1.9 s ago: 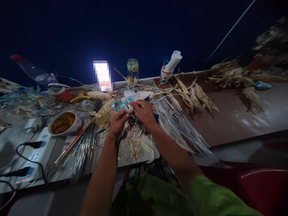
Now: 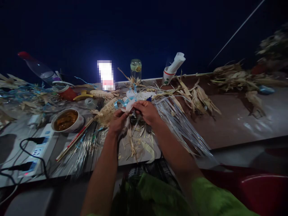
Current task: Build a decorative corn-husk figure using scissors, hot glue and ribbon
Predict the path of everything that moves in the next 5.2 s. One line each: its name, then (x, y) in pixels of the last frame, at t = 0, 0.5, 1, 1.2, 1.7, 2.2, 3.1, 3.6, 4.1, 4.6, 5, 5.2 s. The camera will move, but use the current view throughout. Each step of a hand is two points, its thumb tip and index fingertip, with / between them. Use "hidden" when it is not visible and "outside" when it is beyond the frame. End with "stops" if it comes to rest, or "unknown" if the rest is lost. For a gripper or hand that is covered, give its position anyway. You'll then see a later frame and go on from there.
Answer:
white corn-husk petals: (129, 107) (128, 105) (121, 101) (116, 99) (121, 103) (125, 106) (114, 102) (111, 99) (114, 99) (114, 100) (122, 105) (125, 106)
long dried corn husk: (132, 142) (132, 142) (132, 142) (132, 142) (132, 142) (132, 142) (132, 142) (132, 142) (132, 142) (122, 126) (126, 123) (126, 123)
left hand: (129, 113)/(129, 110) (129, 112)/(127, 111) (124, 110)/(121, 110) (120, 109)/(118, 109) unknown
right hand: (133, 104)/(132, 108) (134, 102)/(134, 108) (134, 102)/(134, 107) (139, 98)/(139, 105) (135, 104)/(134, 103) (129, 108)/(131, 107) (129, 106)/(131, 103) (133, 104)/(136, 108) unknown

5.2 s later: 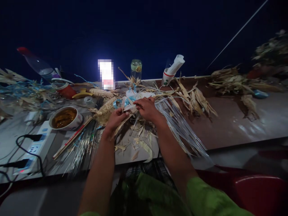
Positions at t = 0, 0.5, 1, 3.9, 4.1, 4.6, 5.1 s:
white corn-husk petals: (125, 105) (110, 103) (121, 105) (108, 106) (108, 106) (109, 106) (111, 105)
long dried corn husk: (125, 122) (101, 109) (101, 111) (94, 113) (94, 113) (97, 112) (100, 111)
blue hot glue gun: (154, 112) (154, 112) (154, 112) hidden (143, 107) (142, 111) (143, 111)
left hand: (129, 114)/(130, 110) (115, 106)/(114, 109) (124, 108)/(122, 109) (118, 106)/(116, 111) (117, 106)/(115, 112) (119, 106)/(115, 112) (121, 106)/(119, 111)
right hand: (138, 107)/(133, 104) (148, 96)/(147, 92) (130, 107)/(129, 99) unknown

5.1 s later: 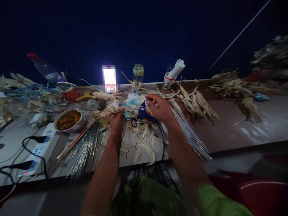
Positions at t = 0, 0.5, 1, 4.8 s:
right hand: (148, 102)/(144, 98) (131, 110)/(130, 111) (136, 102)/(135, 104) (112, 74)/(115, 73)

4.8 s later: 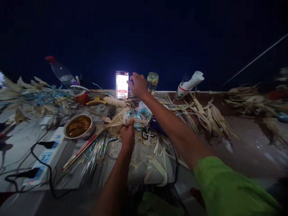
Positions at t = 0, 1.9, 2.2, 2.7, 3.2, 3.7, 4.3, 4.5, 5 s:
black-handled scissors: (147, 134) (147, 134) (146, 134) (145, 134) (146, 134) (155, 133) (156, 133) (158, 126) (160, 116)
right hand: (128, 81)/(130, 80) (150, 131)/(149, 130) (146, 131)/(148, 128) (146, 129)/(145, 125) (149, 132)/(148, 130) (159, 135)/(155, 130) (162, 137)/(155, 129) (161, 128)/(155, 125) (156, 120)/(158, 113)

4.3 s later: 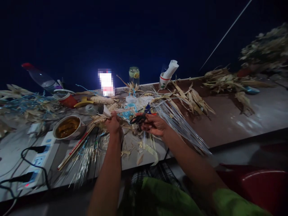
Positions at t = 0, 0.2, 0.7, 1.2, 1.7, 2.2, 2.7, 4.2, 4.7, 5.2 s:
white corn-husk petals: (107, 112) (108, 112) (105, 112) (111, 110) (121, 112) (124, 112) (116, 110) (104, 113) (106, 114) (108, 112)
long dried corn husk: (102, 118) (102, 118) (101, 117) (106, 115) (135, 121) (130, 96) (120, 98) (121, 97) (125, 99) (129, 100)
black-handled scissors: (139, 119) (140, 113) (141, 104) (142, 103) (134, 110) (141, 103) (139, 93) (130, 115) (129, 118) (132, 118)
left hand: (115, 110)/(115, 119) (115, 111)/(115, 119) (114, 110)/(113, 119) (119, 110)/(118, 116) (130, 113)/(130, 114) (133, 115)/(131, 115) (123, 111)/(125, 116) (112, 111)/(113, 117) (114, 112)/(115, 116) (116, 111)/(116, 117)
right hand: (145, 122)/(138, 116) (142, 113)/(137, 112) (137, 107)/(139, 102) (137, 107)/(139, 101) (133, 117)/(132, 109) (135, 106)/(138, 101) (133, 93)/(134, 92) (127, 119)/(128, 114) (125, 122)/(126, 119) (130, 122)/(128, 119)

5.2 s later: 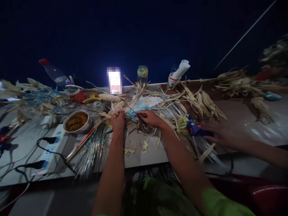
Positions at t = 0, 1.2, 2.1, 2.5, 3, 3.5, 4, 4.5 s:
black-handled scissors: (138, 116) (141, 114) (137, 105) (136, 107) (132, 112) (134, 108) (138, 106) (137, 106)
left hand: (123, 109)/(123, 115) (123, 109)/(121, 115) (129, 109)/(127, 113) (127, 109)/(125, 114) (122, 109)/(120, 113) (125, 109)/(124, 113) (130, 109)/(128, 113) (128, 108)/(126, 114)
right hand: (136, 120)/(134, 117) (137, 117)/(137, 113) (132, 108)/(134, 102) (131, 109)/(134, 104) (130, 116)/(130, 111) (130, 114)/(132, 105) (133, 109)/(136, 103) (132, 109)/(135, 104)

